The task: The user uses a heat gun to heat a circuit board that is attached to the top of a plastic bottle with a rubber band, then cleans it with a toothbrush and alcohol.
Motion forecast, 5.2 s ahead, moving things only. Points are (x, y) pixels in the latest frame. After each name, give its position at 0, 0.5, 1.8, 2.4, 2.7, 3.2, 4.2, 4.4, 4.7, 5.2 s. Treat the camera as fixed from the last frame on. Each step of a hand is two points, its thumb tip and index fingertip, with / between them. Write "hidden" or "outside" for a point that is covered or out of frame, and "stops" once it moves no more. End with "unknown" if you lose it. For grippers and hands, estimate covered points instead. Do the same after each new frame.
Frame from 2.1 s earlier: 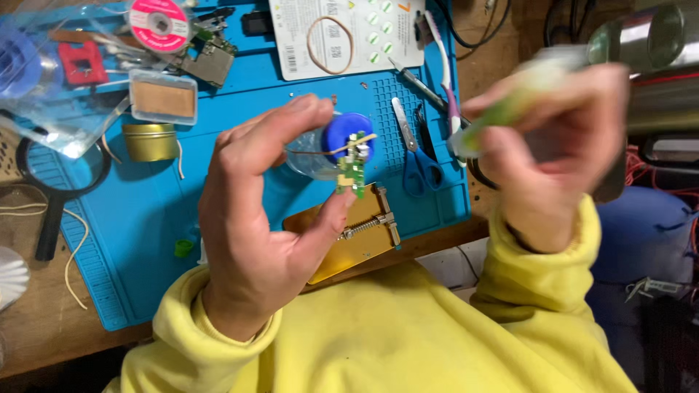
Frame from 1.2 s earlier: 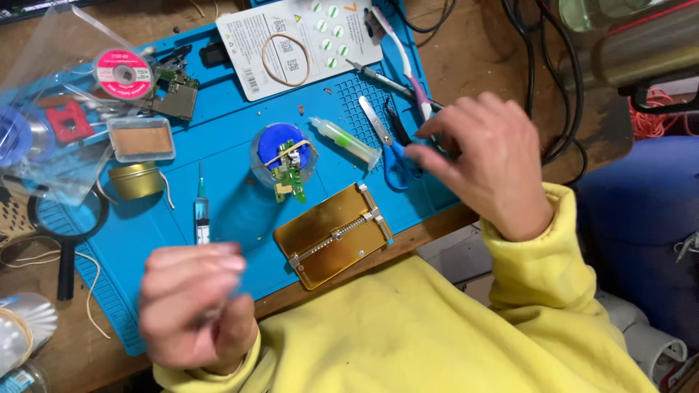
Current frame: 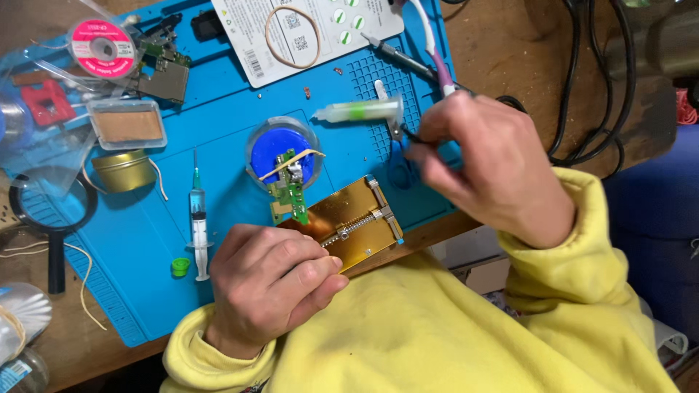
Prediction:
black curved tweezers: (421, 140) (413, 150) (423, 162) (422, 163) (420, 163) (419, 166) (416, 166) (415, 160) (410, 155) (409, 157)
left hand: (350, 272)/(331, 265) (357, 263)/(337, 254) (358, 254)/(339, 251) (359, 257)/(342, 250) (359, 255)/(342, 249) (358, 254)/(340, 249) stops
right hand: (417, 144)/(427, 137) (403, 147)/(400, 135) (401, 162)/(428, 154) (393, 166)/(411, 157) (390, 168)/(406, 158) (389, 169)/(408, 160) (384, 165)/(402, 163) (388, 162)/(406, 157) (378, 160)/(395, 148) (376, 159)/(396, 151)

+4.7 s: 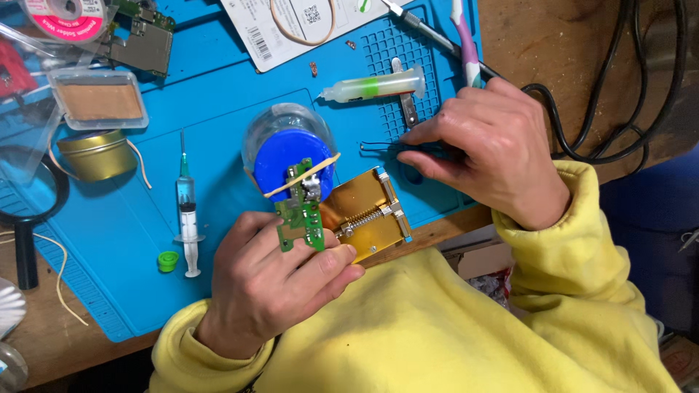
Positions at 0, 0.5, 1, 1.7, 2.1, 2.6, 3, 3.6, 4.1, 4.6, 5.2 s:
black curved tweezers: (427, 147) (424, 149) (421, 151) (431, 242) (483, 190) (422, 155) (420, 159) (421, 160) (567, 203) (471, 283) (444, 153)
left hand: (365, 257)/(346, 252) (366, 259)/(345, 250) (366, 256)/(345, 252) (356, 265)/(354, 248) (350, 233)/(359, 212) (367, 238)/(367, 221) (370, 237)/(372, 224) (370, 239)/(373, 227) (298, 372)/(300, 338) (295, 291)/(212, 298) (196, 287)/(178, 288)
right hand: (392, 153)/(412, 141) (390, 152)/(413, 144) (389, 159)/(411, 142) (426, 255)/(422, 210) (454, 200)/(450, 188) (399, 161)/(399, 146) (393, 161)/(395, 147) (398, 162)/(398, 149) (577, 209)/(586, 188) (557, 294)/(553, 275) (425, 161)/(433, 154)

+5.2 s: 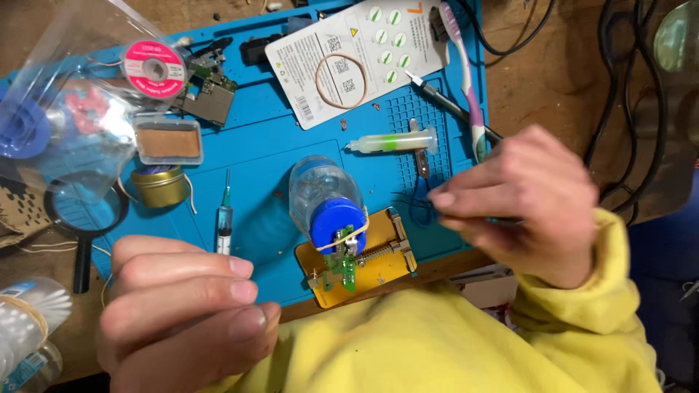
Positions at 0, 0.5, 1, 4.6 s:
black curved tweezers: (453, 212) (426, 210) (424, 212) hidden
left hand: (265, 310)/(255, 311) (274, 303)/(257, 303) (264, 312)/(261, 303) (305, 288)/(310, 291)
right hand: (438, 217)/(445, 211) (405, 208)/(405, 199) (401, 207)/(401, 199) unknown

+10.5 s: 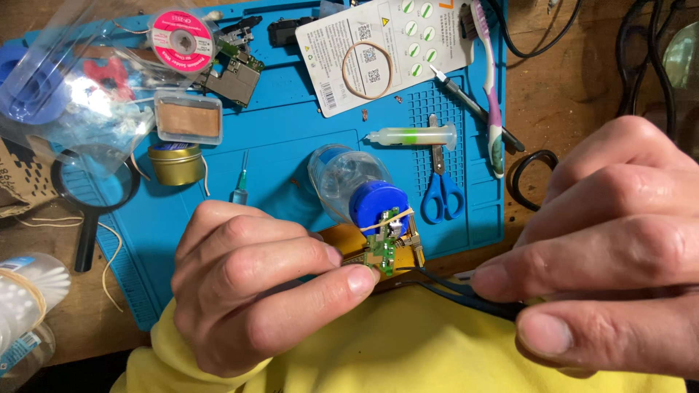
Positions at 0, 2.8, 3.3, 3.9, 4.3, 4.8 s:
black curved tweezers: (495, 306) (508, 306) (515, 309) (478, 306) stops
left hand: (344, 269)/(356, 272) (346, 286)/(358, 279) (366, 275)/(357, 283) (349, 281)/(360, 282) (338, 283)/(358, 276) (348, 283)/(360, 280)
right hand: (551, 347)/(535, 335) (569, 350)/(557, 338) (582, 341)/(556, 313) (512, 293)/(496, 294) (521, 307)/(501, 293) (516, 320)/(508, 306)

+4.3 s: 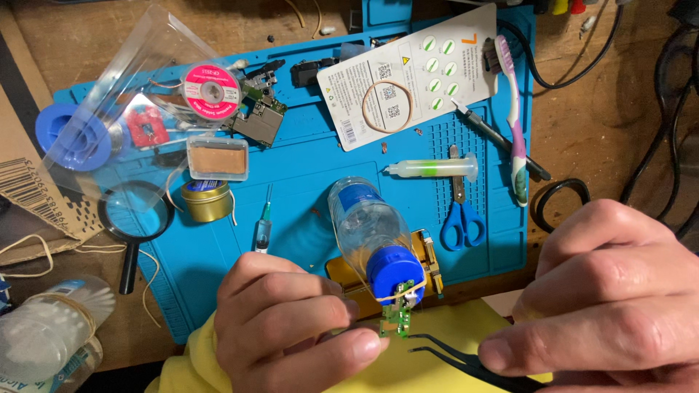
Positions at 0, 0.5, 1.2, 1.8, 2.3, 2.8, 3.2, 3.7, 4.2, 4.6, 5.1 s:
black curved tweezers: (489, 372) (492, 370) (493, 370) (494, 369) (496, 368) (494, 366) (510, 366) (496, 366) stops
left hand: (351, 336)/(370, 330) (361, 336)/(372, 333) (357, 342)/(372, 334) (353, 346)/(371, 337) (355, 351)/(373, 334) (356, 348)/(372, 337) (357, 349)/(373, 338) (356, 353)/(373, 335) (349, 359)/(371, 337) (353, 352)/(371, 339) (352, 348)/(372, 338)
right hand: (530, 378)/(511, 358) (524, 388)/(517, 374) (526, 391)/(521, 387) outside outside outside outside outside outside outside outside

